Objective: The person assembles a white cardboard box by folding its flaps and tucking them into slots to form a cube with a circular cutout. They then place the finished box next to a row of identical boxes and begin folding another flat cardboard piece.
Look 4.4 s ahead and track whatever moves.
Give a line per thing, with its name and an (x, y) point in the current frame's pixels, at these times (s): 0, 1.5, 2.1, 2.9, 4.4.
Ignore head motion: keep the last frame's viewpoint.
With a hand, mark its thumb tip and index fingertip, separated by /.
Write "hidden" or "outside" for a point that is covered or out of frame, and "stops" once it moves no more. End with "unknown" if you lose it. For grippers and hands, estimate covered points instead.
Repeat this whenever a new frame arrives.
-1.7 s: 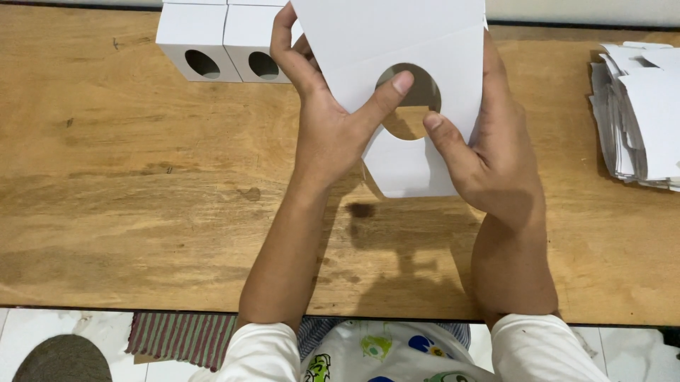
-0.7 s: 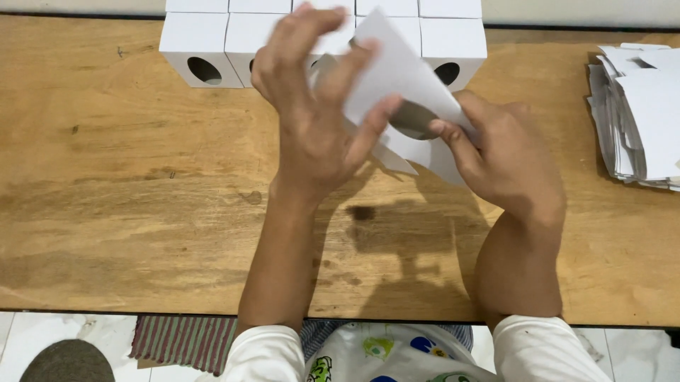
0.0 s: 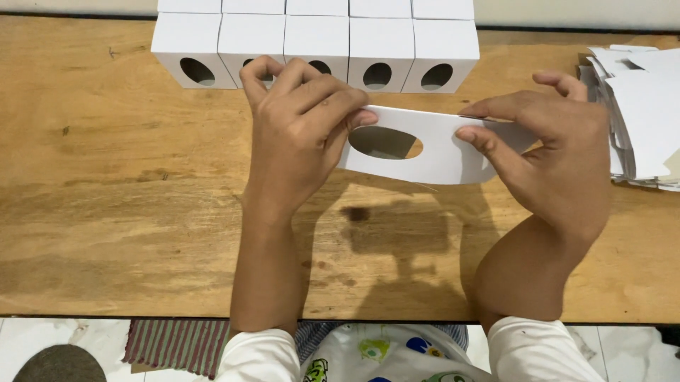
white cardboard box blank with oval cutout: (425, 143) (427, 155) (426, 157) (422, 157) (420, 188)
left hand: (377, 99)/(364, 106) (397, 104)/(382, 112) (402, 110)/(384, 112) (399, 111)/(380, 112) (401, 152)/(392, 148)
right hand: (461, 125)/(471, 120) (462, 128)/(472, 135) (454, 131)/(467, 136) (440, 127)/(447, 132) (424, 154)/(431, 154)

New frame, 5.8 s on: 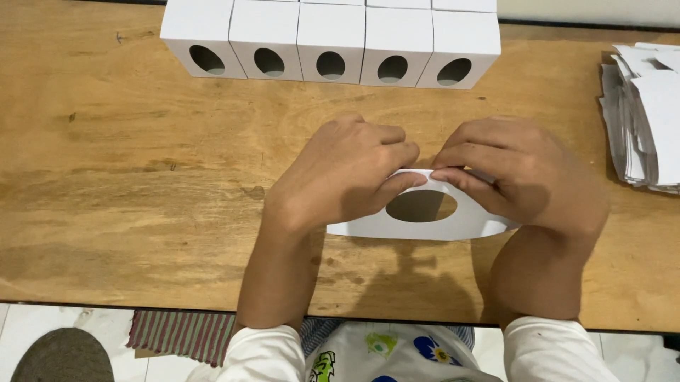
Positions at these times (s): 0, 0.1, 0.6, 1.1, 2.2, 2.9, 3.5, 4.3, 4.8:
white cardboard box blank with oval cutout: (425, 205) (424, 200) (429, 197) (429, 197) (454, 215) (447, 221) stops
left hand: (423, 176)/(391, 170) (410, 174)/(388, 168) (412, 170)/(383, 175) (421, 178)/(403, 178) (459, 188)/(415, 198) (437, 205)/(418, 196) (442, 208)/(398, 210) stops
right hand: (438, 176)/(437, 168) (437, 169)/(436, 162) (435, 171)/(436, 165) (436, 176)/(438, 170) (477, 166)/(456, 184) (466, 188)/(463, 189) (453, 192)/(457, 192) (448, 194)/(451, 192) (451, 196)/(457, 191)

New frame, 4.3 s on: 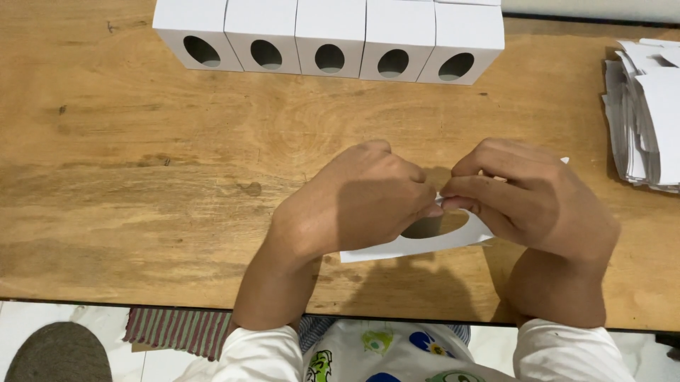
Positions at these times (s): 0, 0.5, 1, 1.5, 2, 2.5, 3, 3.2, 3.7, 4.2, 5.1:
white cardboard box blank with oval cutout: (438, 223) (442, 222) (441, 221) (443, 220) (444, 214) (436, 199) (434, 176) (441, 175) (439, 163) (431, 157) (435, 158)
left hand: (444, 207)/(395, 213) (444, 203)/(396, 211) (446, 205)/(390, 216) (450, 201)/(390, 210) (450, 196)/(398, 201) (439, 183)/(383, 190) (440, 155)/(404, 153) (444, 153)/(410, 141) (442, 146)/(427, 115) (411, 120)/(400, 98) (428, 125)/(411, 118)
right hand: (449, 194)/(452, 192) (452, 196)/(458, 191) (453, 199)/(457, 191) (454, 193)/(452, 186) (454, 188)/(457, 182) (448, 170)/(452, 166) (443, 152)/(448, 147) (457, 146)/(458, 141) (459, 141)/(465, 137) (469, 128)/(474, 123) (468, 129)/(472, 127)

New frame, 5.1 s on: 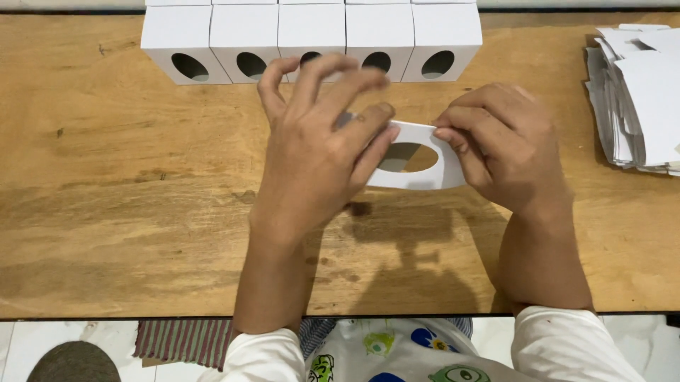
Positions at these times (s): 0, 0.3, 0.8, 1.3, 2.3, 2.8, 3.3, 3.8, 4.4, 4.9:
white cardboard box blank with oval cutout: (412, 154) (409, 154) (414, 157) (421, 64) (417, 138) (419, 138) (418, 139) (417, 143) stops
left hand: (401, 123)/(384, 117) (388, 116)/(381, 125) (407, 123)/(391, 132) (309, 43)/(315, 74) (389, 119)/(385, 124) (390, 121)/(385, 128) (391, 120)/(386, 130) (400, 124)/(392, 135) (405, 126)/(395, 135) (416, 130)/(404, 135)
right hand: (441, 124)/(446, 121) (435, 128)/(439, 121) (425, 119)/(445, 116) (503, 75)/(517, 36) (451, 114)/(453, 114) (472, 110)/(471, 116) (454, 113)/(465, 125) (436, 125)/(446, 122) (439, 123)/(444, 128) (440, 125)/(443, 133)

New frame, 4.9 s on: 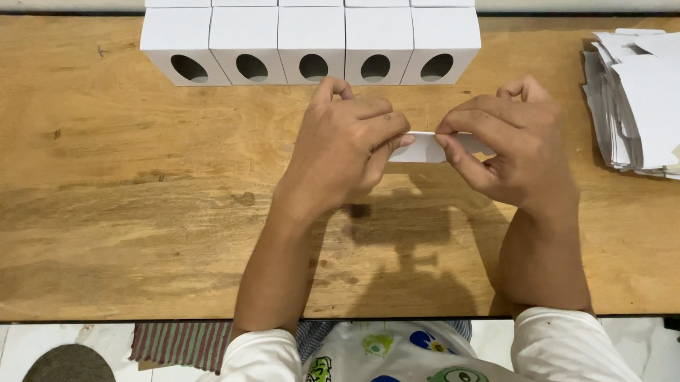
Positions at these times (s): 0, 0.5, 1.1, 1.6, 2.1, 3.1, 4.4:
white cardboard box blank with oval cutout: (421, 147) (424, 144) (430, 137) stops
left hand: (417, 132)/(405, 137) (424, 131)/(410, 134) (405, 122)/(403, 123) (398, 116)/(396, 123) (402, 119)/(397, 124) (406, 119)/(400, 125) (409, 122)/(405, 125)
right hand: (440, 127)/(444, 135) (439, 131)/(447, 135) (473, 126)/(481, 124) (473, 125)/(478, 122) (469, 123)/(476, 123) (466, 125)/(469, 128) (456, 129)/(462, 126)

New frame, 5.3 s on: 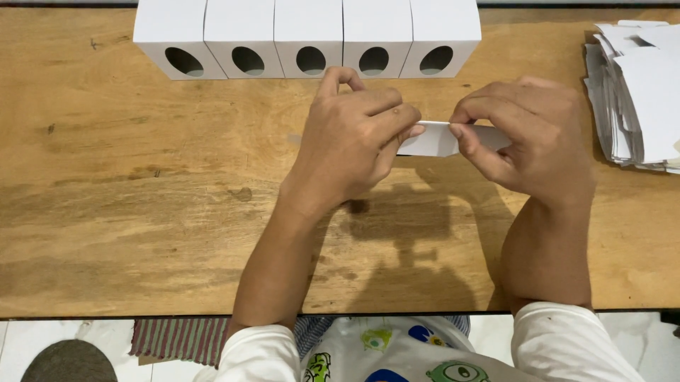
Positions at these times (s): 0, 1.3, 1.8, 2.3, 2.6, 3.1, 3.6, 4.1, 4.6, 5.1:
white cardboard box blank with oval cutout: (427, 139) (420, 141) (421, 143) (423, 147) (425, 148) (424, 149) (421, 143) (430, 82) (461, 70) (436, 83)
left hand: (425, 119)/(415, 121) (419, 120)/(410, 122) (422, 120)/(412, 125) (431, 125)/(420, 128) (437, 127)/(422, 134) (438, 128)/(424, 124) (430, 117)/(416, 116) (390, 86)/(387, 69) (377, 63)/(302, 0) (392, 76)/outside
right hand: (454, 121)/(461, 121) (446, 126)/(451, 119) (442, 125)/(446, 121) (437, 124)/(441, 125) (438, 128)/(443, 128) (438, 127)/(441, 122) (436, 128)/(443, 117) (487, 81)/(497, 74) (571, 49)/(588, 13) (484, 123)/outside

